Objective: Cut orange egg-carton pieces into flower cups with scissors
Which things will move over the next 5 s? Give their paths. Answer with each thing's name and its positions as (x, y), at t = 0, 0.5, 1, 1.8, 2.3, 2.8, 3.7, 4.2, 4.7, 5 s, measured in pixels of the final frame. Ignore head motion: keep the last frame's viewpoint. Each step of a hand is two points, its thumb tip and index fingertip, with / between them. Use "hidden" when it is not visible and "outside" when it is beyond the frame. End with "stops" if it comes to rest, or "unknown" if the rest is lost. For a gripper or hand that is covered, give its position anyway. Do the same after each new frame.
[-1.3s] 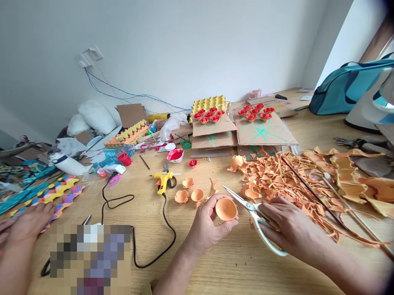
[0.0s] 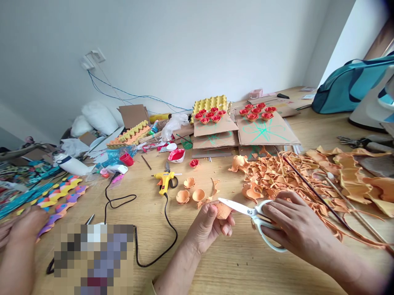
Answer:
white-handled scissors: (254, 215) (255, 208) (250, 215) (246, 218) (249, 217) (249, 216) (251, 213) (251, 213) (253, 212) (254, 210)
orange egg-carton cup: (223, 210) (220, 196) (218, 200) (223, 210) (223, 210) (226, 213) (227, 210) (227, 210) (226, 206) (225, 204)
left hand: (214, 205)/(230, 213) (229, 206)/(220, 187) (231, 209)/(215, 192) (242, 218)/(220, 204) (240, 218)/(221, 205) (243, 221)/(225, 204) (240, 220)/(228, 202) (234, 218)/(229, 199) (233, 217)/(226, 196) (232, 215)/(224, 195)
right hand: (259, 223)/(267, 226) (257, 219)/(265, 223) (250, 228)/(257, 233) (248, 237)/(256, 233) (251, 233)/(263, 237) (253, 234)/(254, 224) (255, 228)/(258, 222) (256, 229)/(258, 223) (255, 224)/(266, 231) (254, 220)/(267, 231)

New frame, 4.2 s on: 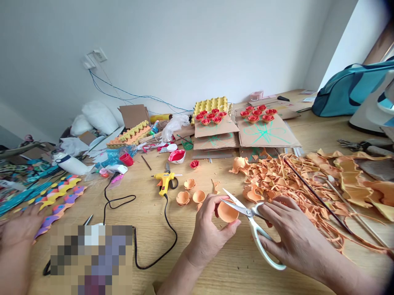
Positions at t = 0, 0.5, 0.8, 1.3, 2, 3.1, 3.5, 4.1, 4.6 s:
white-handled scissors: (252, 216) (254, 215) (256, 212) (260, 211) (256, 214) (247, 219) (248, 218) (250, 219) (254, 212)
orange egg-carton cup: (228, 211) (227, 208) (226, 206) (224, 204) (220, 203) (224, 209) (225, 210) (226, 211) (224, 207)
left hand: (235, 220)/(230, 201) (234, 219)/(227, 197) (233, 217)/(225, 196) (232, 213)/(225, 195) (231, 212)/(223, 192) (234, 215)/(222, 200) (235, 217)/(223, 203) (235, 218)/(223, 204) (232, 215)/(224, 197)
right hand: (257, 231)/(260, 225) (257, 226)/(267, 234) (255, 222)/(268, 234) (260, 218)/(261, 237) (251, 227)/(264, 240) (248, 236)/(257, 235) (249, 234)/(255, 232) (252, 233)/(263, 239) (254, 225)/(266, 235)

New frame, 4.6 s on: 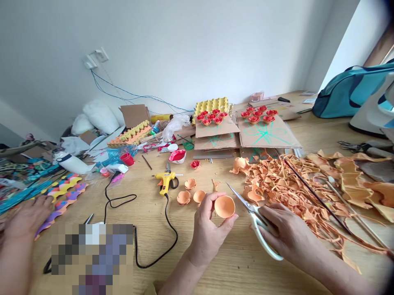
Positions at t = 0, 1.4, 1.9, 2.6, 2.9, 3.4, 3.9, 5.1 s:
left hand: (233, 215)/(224, 197) (235, 220)/(238, 202) (235, 222)/(237, 201) (231, 208)/(228, 193) (217, 196)/(231, 200) (218, 196)/(232, 213) (219, 198)/(231, 214) (232, 213)/(226, 192)
right hand: (254, 225)/(266, 235) (257, 229)/(267, 230) (257, 229)/(270, 235) (258, 219)/(270, 231) (257, 221)/(267, 232) (256, 227)/(261, 223) (256, 230)/(264, 227) (258, 218)/(270, 229)

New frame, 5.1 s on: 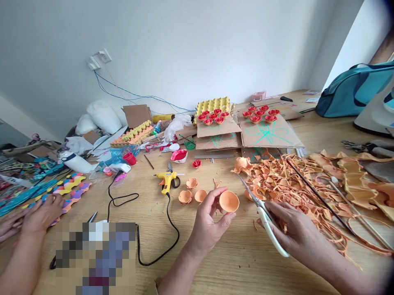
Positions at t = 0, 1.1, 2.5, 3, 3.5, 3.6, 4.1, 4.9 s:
white-handled scissors: (260, 208) (257, 214) (258, 216) (253, 214) (252, 219) (253, 220) (252, 222) (254, 228)
orange egg-carton cup: (229, 201) (192, 187) (230, 201) (225, 209) (231, 216) (230, 217) (229, 219) (228, 222)
left hand: (234, 213)/(227, 191) (195, 191)/(190, 180) (227, 207)/(230, 210) (226, 207)/(227, 207) (232, 213)/(237, 216) (232, 213)/(236, 216) (231, 216)/(235, 217) (230, 222)/(227, 225)
right hand: (260, 218)/(271, 229) (257, 228)/(257, 236) (257, 226)/(259, 237) (258, 231)/(261, 230) (258, 231)/(261, 228) (258, 231)/(264, 231) (257, 235)/(264, 233) (259, 241)/(272, 246)

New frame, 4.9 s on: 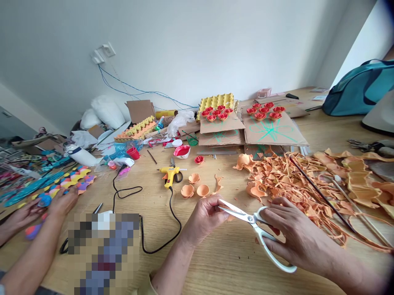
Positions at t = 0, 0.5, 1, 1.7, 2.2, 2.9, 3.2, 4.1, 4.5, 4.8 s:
white-handled scissors: (254, 221) (259, 205) (260, 204) (264, 203) (267, 202) (263, 213) (261, 219) (265, 208) stops
orange egg-carton cup: (229, 215) (230, 202) (228, 201) (224, 201) stops
orange egg-carton cup: (203, 190) (203, 190) (203, 190) (203, 190) (203, 190) (203, 190) (203, 190) (206, 192) (220, 196) (225, 201)
left hand: (231, 215)/(228, 218) (229, 207)/(229, 209) (225, 209)/(230, 210) (213, 209)/(224, 193) (197, 194)/(204, 186) (219, 201)/(221, 198) (235, 208)/(247, 205) (207, 195)/(207, 186) (223, 202)/(223, 187) (229, 210)/(229, 196)
right hand: (259, 234)/(271, 239) (262, 215)/(271, 224) (262, 214)/(269, 222) unknown

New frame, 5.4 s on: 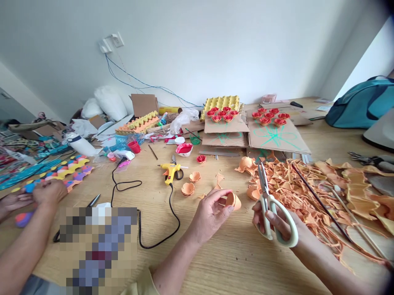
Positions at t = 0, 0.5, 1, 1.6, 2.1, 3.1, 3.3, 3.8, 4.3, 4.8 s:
white-handled scissors: (267, 201) (260, 204) (260, 205) (265, 205) (267, 202) (263, 205) (263, 206) (266, 203) stops
orange egg-carton cup: (236, 203) (245, 217) (250, 219) (250, 216) (249, 213) (247, 222) (249, 224) (243, 212) stops
orange egg-carton cup: (231, 200) (243, 214) (240, 211) (233, 215) (235, 217) (246, 224) (248, 225) (243, 216) stops
left hand: (234, 205)/(234, 193) (253, 228)/(249, 205) (246, 222)/(243, 202) (239, 225)/(243, 207) (241, 224)/(244, 209) (262, 240)/(256, 215) (254, 228)/(257, 215) (240, 212)/(246, 205) (249, 223)/(245, 201) (251, 227)/(248, 203)
right hand: (264, 212)/(254, 211) (251, 226)/(249, 219) (252, 228)/(252, 224) (255, 220)/(253, 219) (254, 215)/(255, 211) (251, 218)/(256, 219) (251, 217)/(253, 216) (255, 216)/(254, 211) (254, 218)/(253, 212) (254, 220)/(252, 211)

